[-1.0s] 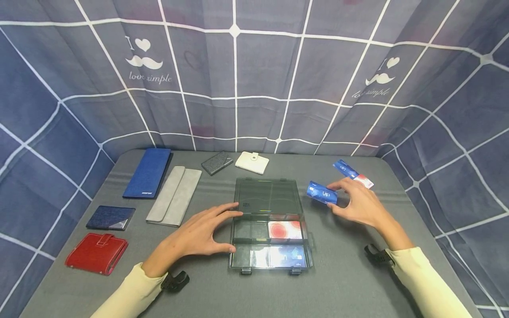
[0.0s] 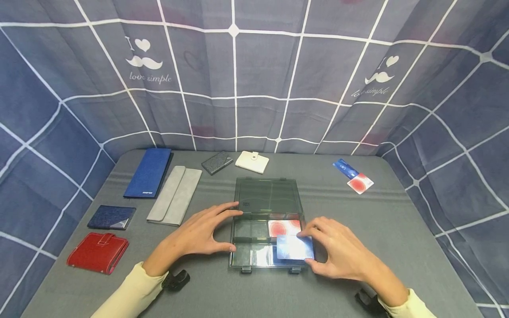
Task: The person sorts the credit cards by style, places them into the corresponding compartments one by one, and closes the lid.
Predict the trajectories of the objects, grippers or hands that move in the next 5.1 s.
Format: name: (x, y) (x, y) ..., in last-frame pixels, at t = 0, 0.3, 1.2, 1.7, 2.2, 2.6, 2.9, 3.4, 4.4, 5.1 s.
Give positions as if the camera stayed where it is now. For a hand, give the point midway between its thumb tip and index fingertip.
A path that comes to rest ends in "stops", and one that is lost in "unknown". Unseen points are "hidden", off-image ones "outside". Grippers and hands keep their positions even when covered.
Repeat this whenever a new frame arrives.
right hand: (302, 251) (301, 254) (297, 259) (299, 260) (311, 228) (339, 189) (347, 176) (349, 171) (349, 174) (346, 176)

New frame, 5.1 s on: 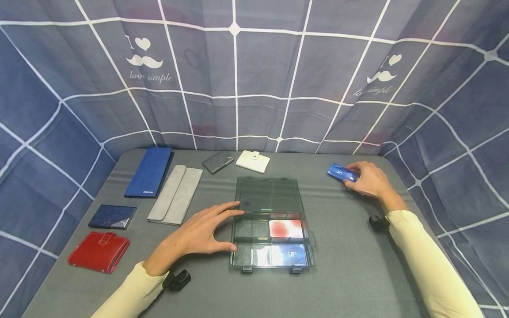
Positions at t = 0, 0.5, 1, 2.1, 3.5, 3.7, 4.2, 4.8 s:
blue VIP card: (343, 174) (331, 187) (318, 212) (295, 255) (288, 255) stops
right hand: (347, 176) (335, 190) (323, 216) (298, 258) (325, 215) (339, 203) (362, 189) (363, 186)

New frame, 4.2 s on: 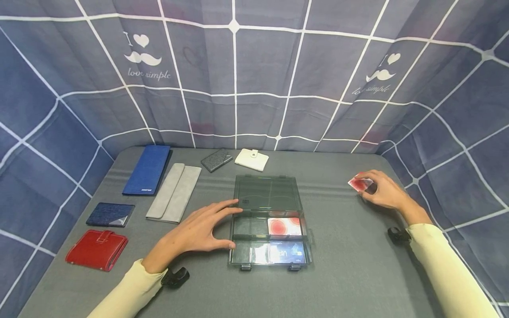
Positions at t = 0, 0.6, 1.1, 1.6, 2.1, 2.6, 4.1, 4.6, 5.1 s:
red and white card: (360, 184) (359, 184) (360, 184) (361, 186) (361, 192) (355, 195) (295, 223) (289, 225) (285, 226)
right hand: (360, 187) (361, 184) (364, 184) (367, 189) (369, 197) (362, 198) (300, 226) (296, 228) (296, 230)

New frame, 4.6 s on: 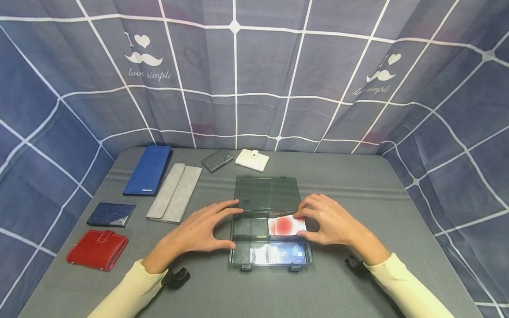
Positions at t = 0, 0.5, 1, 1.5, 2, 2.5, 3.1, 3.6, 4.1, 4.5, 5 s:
translucent gray card box with hinged lid: (269, 216) (269, 216) (269, 216) (269, 216) (268, 215) (269, 215) (270, 213) (271, 232) (270, 237) stops
left hand: (237, 230) (237, 230) (237, 230) (237, 228) (234, 192) (230, 179) (230, 179) (233, 217) (231, 258) (238, 260) (246, 258)
right hand: (296, 228) (296, 231) (298, 230) (304, 207) (300, 194) (303, 189) (311, 183) (315, 216) (310, 253) (307, 259) (303, 261)

